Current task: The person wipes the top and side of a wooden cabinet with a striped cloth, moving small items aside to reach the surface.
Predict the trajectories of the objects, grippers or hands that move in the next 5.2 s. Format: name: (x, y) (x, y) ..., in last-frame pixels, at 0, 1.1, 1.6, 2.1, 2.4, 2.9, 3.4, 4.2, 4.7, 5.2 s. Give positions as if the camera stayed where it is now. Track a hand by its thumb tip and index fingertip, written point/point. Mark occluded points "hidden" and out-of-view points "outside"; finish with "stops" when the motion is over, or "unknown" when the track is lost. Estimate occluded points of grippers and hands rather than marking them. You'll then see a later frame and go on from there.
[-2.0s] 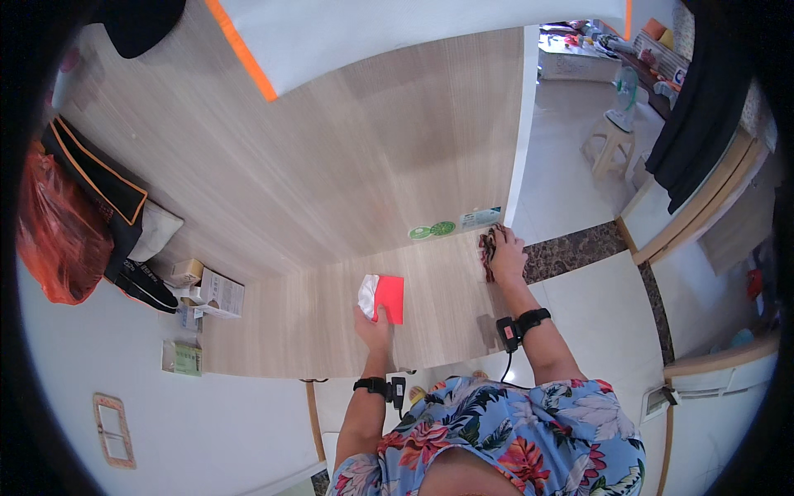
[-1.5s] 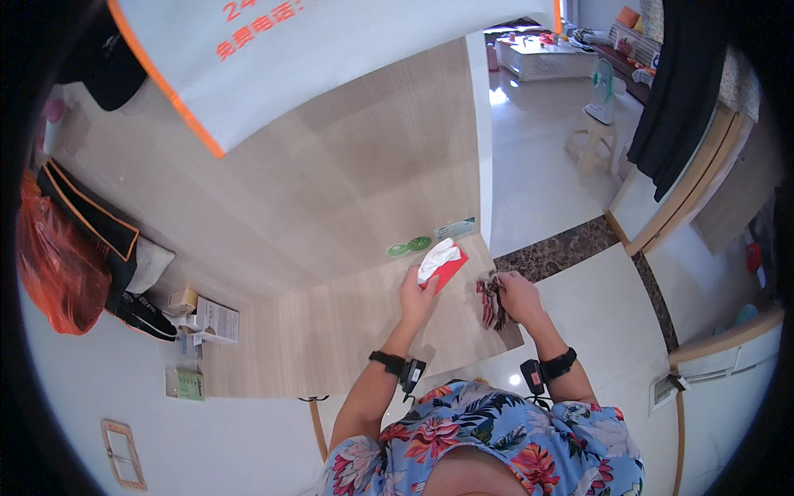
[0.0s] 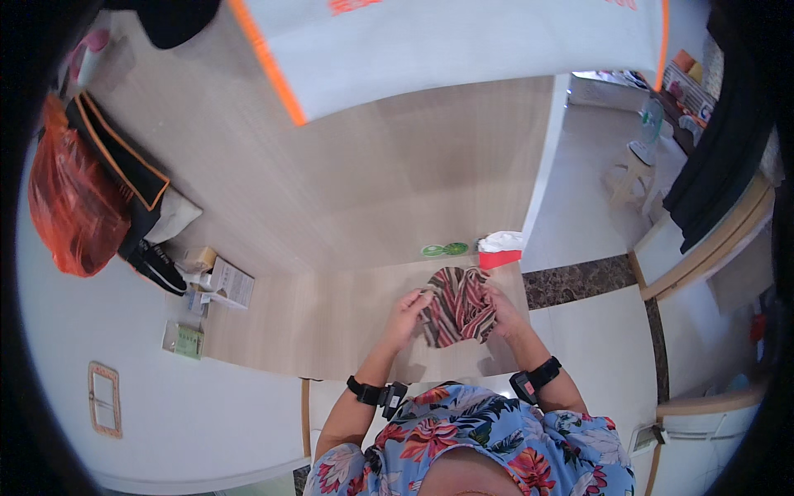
striped cloth: (458, 305) (308, 237) (278, 241) (282, 258) (315, 266) (320, 263) (373, 261) (372, 251) (288, 251) (238, 224)
left hand: (427, 295)/(435, 293) (333, 229)/(299, 231) (297, 227)/(269, 237) (289, 246)/(277, 256) (306, 249)/(303, 260) (309, 252)/(303, 259) (350, 255)/(368, 250) (355, 257)/(359, 249) (283, 254)/(284, 240) (261, 232)/(255, 220)
right hand: (477, 287)/(463, 283) (409, 333)/(412, 304) (412, 333)/(415, 304) unknown

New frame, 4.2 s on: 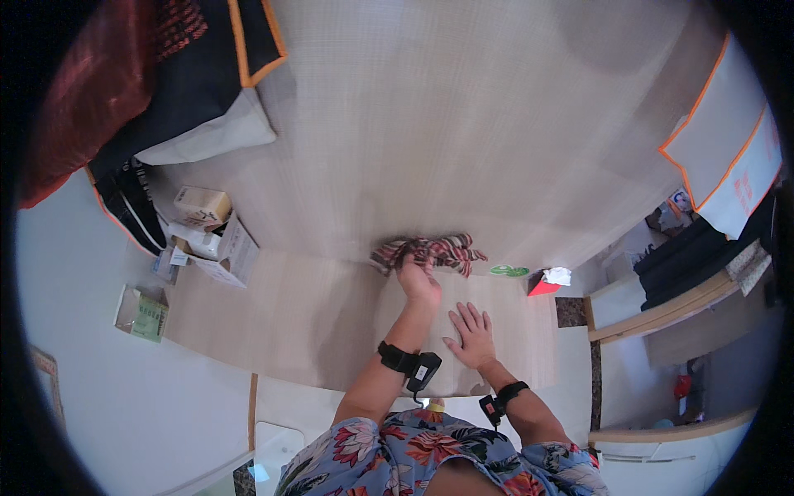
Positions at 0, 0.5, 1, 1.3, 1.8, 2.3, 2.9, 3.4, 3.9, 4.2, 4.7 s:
striped cloth: (428, 253) (355, 232) (322, 179) (336, 138) (280, 191) (278, 185) (264, 185) (305, 232) (292, 236) (307, 248) (284, 244)
left hand: (407, 254)/(410, 246) (350, 235)/(348, 216) (361, 203)/(350, 182) (376, 161)/(364, 121) (333, 221)/(323, 183) (312, 179)/(296, 161) (296, 173)/(276, 161) (338, 227)/(325, 218) (307, 223)/(310, 230) (298, 235)/(304, 237) (298, 233)/(300, 232)
right hand: (446, 342)/(453, 314) (443, 338)/(450, 310) (404, 338)/(406, 310) (399, 323)/(405, 298) (311, 233)/(312, 200) (317, 286)/(312, 266) (352, 314)/(347, 300) (338, 323)/(335, 311) (336, 324)/(333, 314) (340, 331)/(335, 321) (351, 340)/(347, 332)

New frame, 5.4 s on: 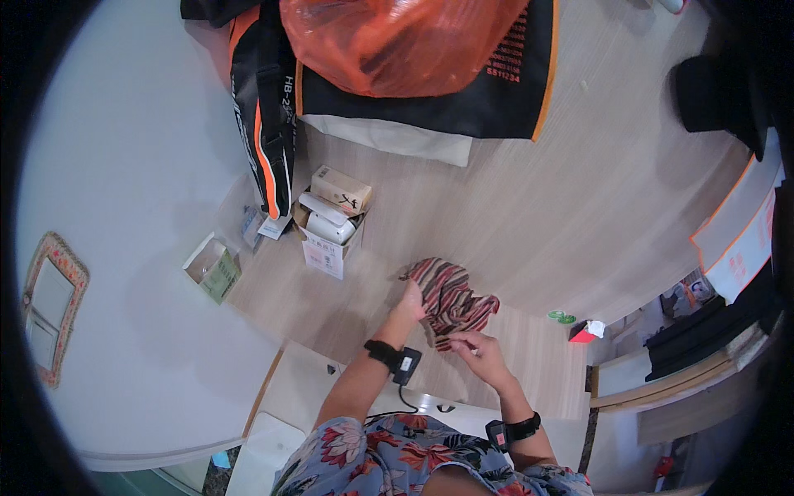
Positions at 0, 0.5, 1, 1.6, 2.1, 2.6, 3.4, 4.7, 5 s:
striped cloth: (450, 300) (376, 352) (354, 387) (309, 402) (276, 394) (243, 347) (273, 338) (255, 310) (258, 317)
left hand: (417, 266)/(436, 267) (344, 331)/(371, 325) (312, 376)/(329, 371) (275, 399)/(289, 394) (257, 391)/(264, 382) (247, 354)/(242, 345) (297, 355)/(290, 331) (276, 323)/(264, 309) (282, 328)/(268, 313)
right hand: (453, 346)/(449, 337) (415, 335)/(409, 320) (372, 375)/(361, 365) (320, 401)/(314, 392) (306, 391)/(306, 378) (288, 356)/(281, 328) (286, 344)/(284, 330) (273, 330)/(280, 324) (266, 334)/(281, 323)

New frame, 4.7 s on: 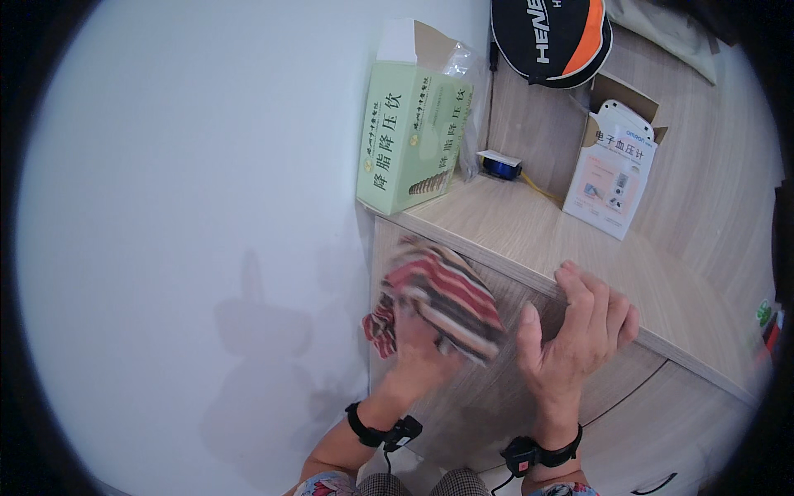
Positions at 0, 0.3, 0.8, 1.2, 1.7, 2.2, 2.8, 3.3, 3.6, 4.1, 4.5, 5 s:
striped cloth: (437, 299) (446, 308) (442, 307) (385, 267) (400, 273) (406, 300) (443, 299) (446, 319) (418, 357) (409, 370) (398, 365) (390, 363)
left hand: (472, 333)/(462, 297) (492, 339)/(478, 299) (482, 331)/(463, 297) (424, 299)/(415, 277) (434, 301)/(428, 283) (440, 330)/(432, 306) (488, 339)/(477, 308) (492, 355)/(477, 317) (451, 377)/(442, 357) (443, 383)/(434, 368) (436, 380)/(429, 366) (428, 376)/(422, 363)
right hand: (526, 306)/(565, 278) (514, 310)/(565, 276) (507, 321)/(562, 276) (502, 320)/(559, 273) (506, 313)/(565, 271) (510, 313)/(568, 270) (504, 313)/(566, 271) (512, 311)/(570, 269) (517, 306)/(573, 268) (516, 306)/(572, 268) (521, 299)/(572, 264) (528, 295)/(575, 263)

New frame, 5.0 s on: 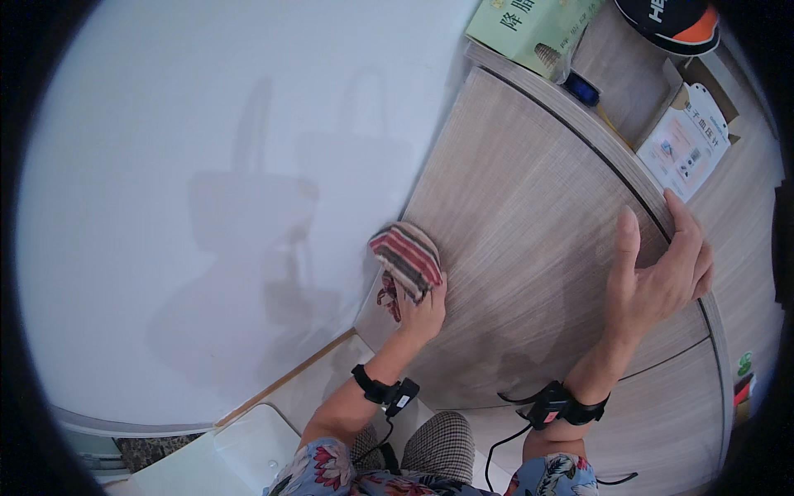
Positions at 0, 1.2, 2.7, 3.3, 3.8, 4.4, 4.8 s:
striped cloth: (404, 263) (467, 307) (502, 303) (425, 301) (478, 248) (534, 243) (525, 274)
left hand: (444, 287)/(439, 271) (495, 339)/(495, 312) (529, 351)/(539, 314) (455, 329)/(449, 307) (507, 291)/(507, 261) (561, 308)/(578, 264) (552, 327)/(567, 280)

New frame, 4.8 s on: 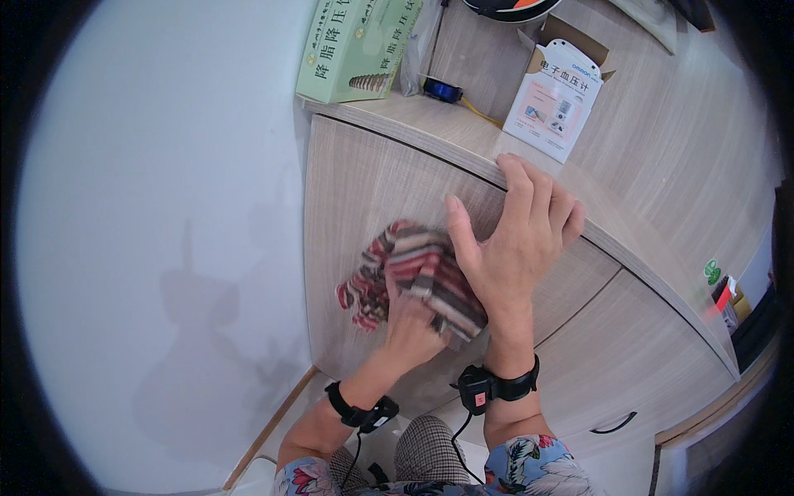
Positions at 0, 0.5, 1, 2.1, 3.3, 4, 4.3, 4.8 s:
striped cloth: (416, 277) (399, 316) (337, 309) (343, 311) (392, 355) (352, 388) (344, 374) (338, 382)
left hand: (462, 316)/(457, 269) (432, 342)/(427, 312) (387, 334)/(375, 312) (371, 342)/(368, 328) (426, 380)/(421, 357) (330, 378)/(342, 370) (314, 365)/(328, 358) (326, 376)/(333, 369)
right hand: (461, 203)/(508, 164) (473, 203)/(518, 152) (359, 367)/(353, 330) (382, 378)/(385, 355) (418, 381)/(426, 369) (362, 373)/(347, 382) (357, 363)/(346, 364) (341, 372)/(334, 372)

